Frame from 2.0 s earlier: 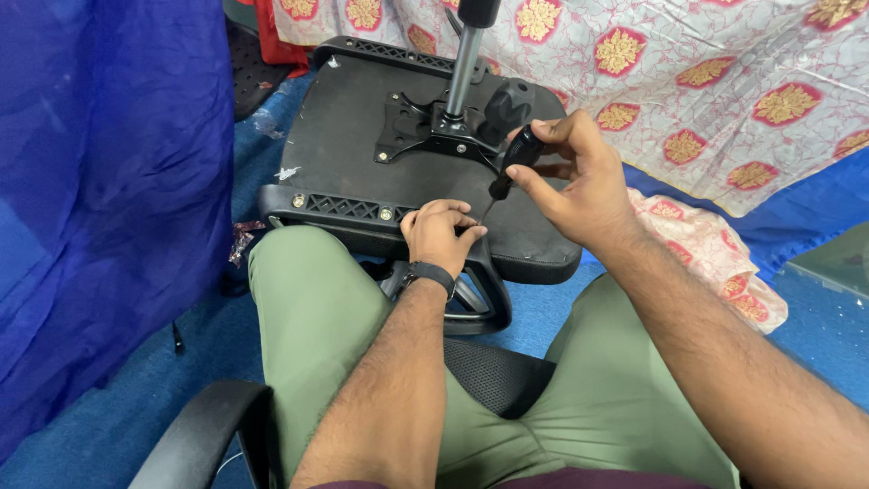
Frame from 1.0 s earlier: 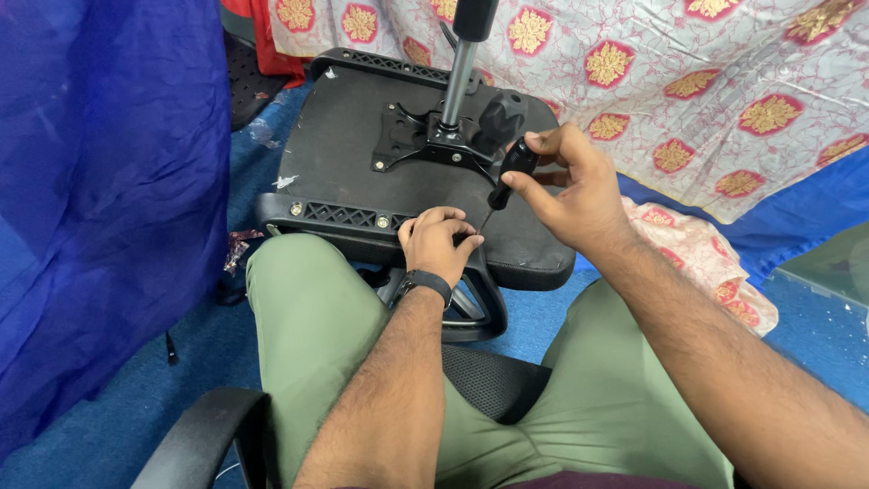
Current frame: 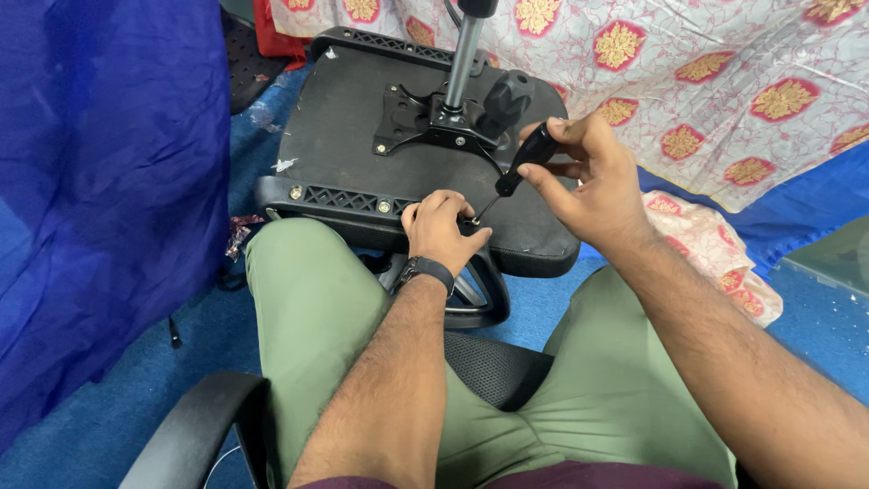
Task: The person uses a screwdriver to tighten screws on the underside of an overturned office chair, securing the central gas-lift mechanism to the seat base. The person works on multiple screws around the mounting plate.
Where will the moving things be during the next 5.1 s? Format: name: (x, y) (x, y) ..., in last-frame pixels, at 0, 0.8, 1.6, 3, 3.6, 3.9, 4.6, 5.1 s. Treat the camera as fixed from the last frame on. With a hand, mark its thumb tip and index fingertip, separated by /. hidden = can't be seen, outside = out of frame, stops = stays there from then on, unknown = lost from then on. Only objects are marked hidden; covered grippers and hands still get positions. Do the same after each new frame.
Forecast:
black-handled screwdriver: (519, 168) (512, 174) (500, 174) (503, 172) stops
right hand: (522, 170)/(552, 135) (508, 176)/(543, 143) (496, 183)/(516, 142) (512, 181)/(532, 149) (510, 169)/(538, 144) stops

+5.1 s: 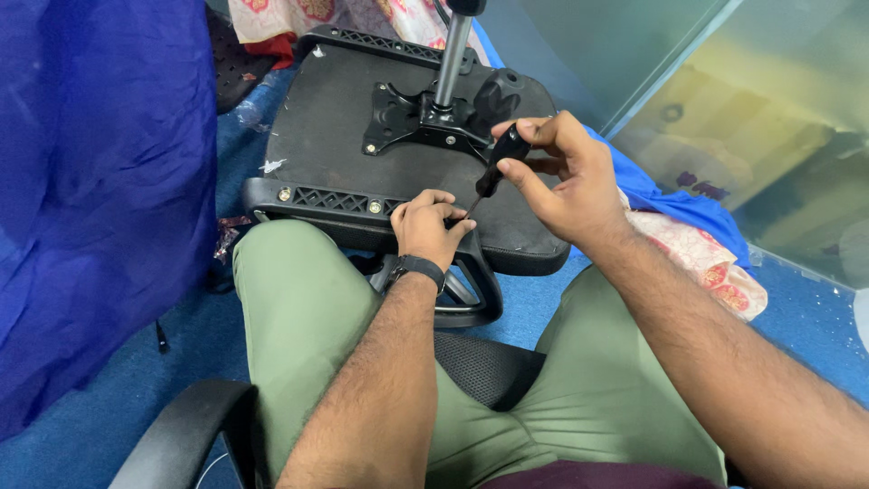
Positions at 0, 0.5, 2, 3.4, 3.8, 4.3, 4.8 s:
right hand: (503, 165)/(523, 139) (507, 169)/(526, 141) (487, 165)/(525, 146) (481, 168)/(514, 147) (502, 163)/(524, 137) (479, 173)/(514, 152) (497, 161)/(521, 144)

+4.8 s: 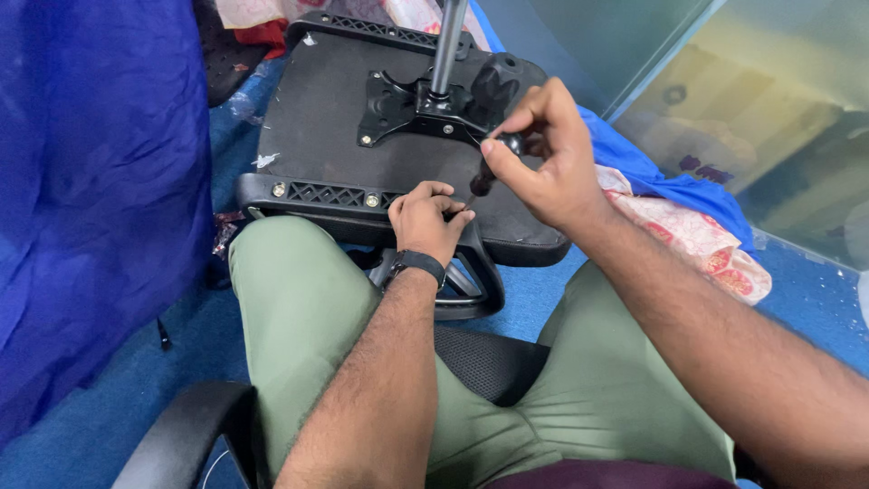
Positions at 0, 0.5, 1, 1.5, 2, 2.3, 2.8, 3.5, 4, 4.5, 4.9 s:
right hand: (495, 150)/(519, 131) (497, 134)/(497, 156) (504, 123)/(492, 138) (510, 98)/(501, 112) (537, 92)/(524, 95) (510, 97)/(497, 106) (518, 103)/(528, 93) (502, 159)/(504, 116) (472, 147)/(523, 120) (484, 149)/(536, 125) (489, 143)/(525, 119)

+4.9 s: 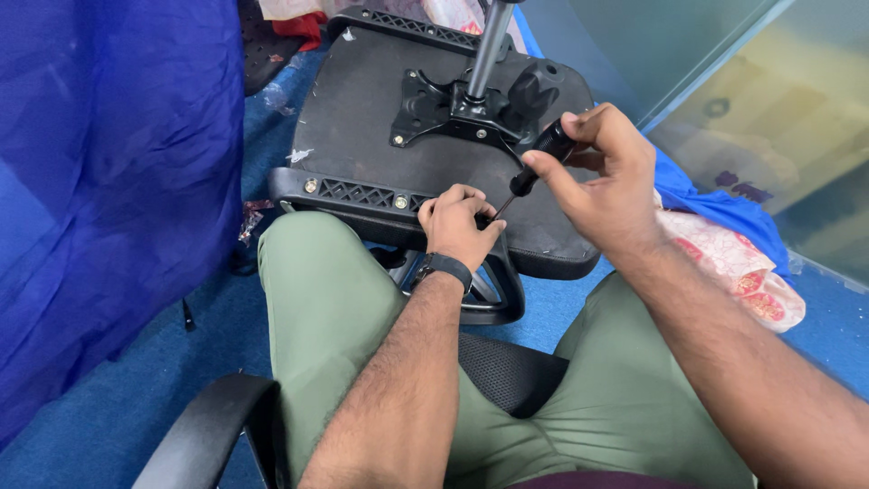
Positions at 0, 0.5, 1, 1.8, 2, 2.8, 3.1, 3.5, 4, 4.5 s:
right hand: (526, 153)/(565, 131) (534, 160)/(565, 134) (536, 157)/(573, 134) (523, 146)/(576, 133) (525, 156)/(566, 132) (519, 148)/(561, 134) (532, 151)/(564, 127) (526, 154)/(573, 136) (537, 162)/(571, 137) (552, 149)/(580, 120)

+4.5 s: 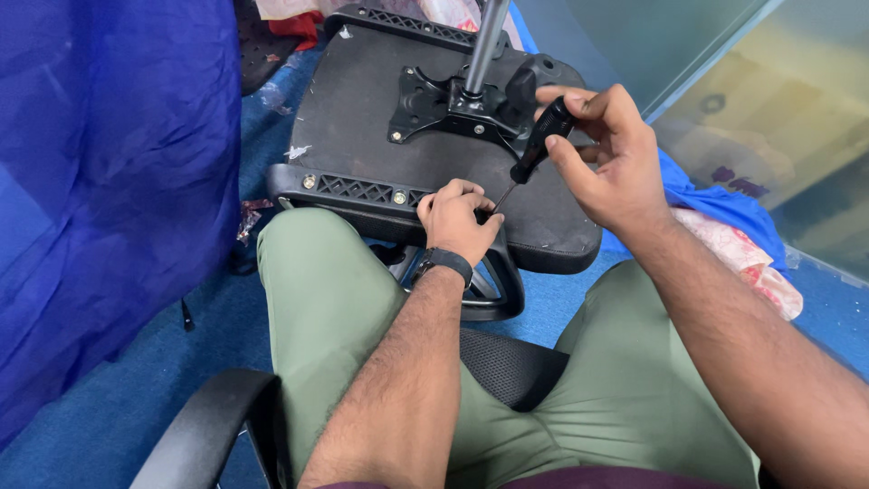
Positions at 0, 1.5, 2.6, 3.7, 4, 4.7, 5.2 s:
left hand: (498, 222)/(492, 213) (544, 154)/(524, 122) (546, 166)/(528, 133) (547, 168)/(532, 138) (542, 167)/(516, 148) (546, 177)/(527, 140) (548, 175)/(530, 131)
right hand: (549, 143)/(577, 114) (521, 146)/(558, 129) (523, 149)/(572, 137) (542, 154)/(561, 132) (523, 156)/(563, 139) (521, 153)/(568, 138) (527, 145)/(570, 131)

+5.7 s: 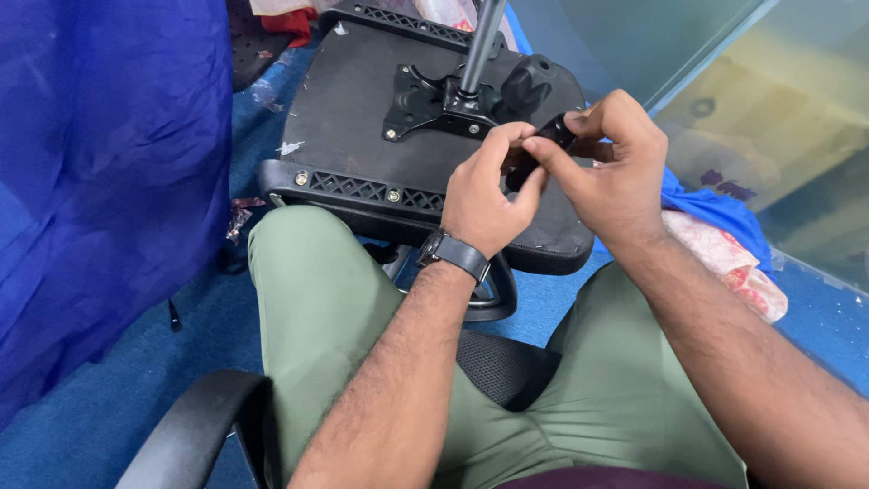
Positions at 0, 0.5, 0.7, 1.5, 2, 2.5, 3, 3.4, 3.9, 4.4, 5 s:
left hand: (546, 172)/(529, 127) (542, 163)/(519, 110) (546, 170)/(524, 127) (545, 165)/(532, 122) (551, 169)/(532, 121) (554, 158)/(527, 104) (548, 162)/(514, 95) (553, 163)/(533, 116) (551, 169)/(521, 88) (554, 164)/(542, 113) (556, 169)/(540, 121)
right hand: (527, 136)/(575, 123) (533, 137)/(567, 123) (522, 146)/(563, 129) (522, 149)/(565, 136) (529, 151)/(563, 140) (539, 143)/(574, 128) (524, 135)/(564, 124) (529, 144)/(564, 131) (549, 152)/(575, 134) (533, 143)/(580, 137) (532, 148)/(568, 140)

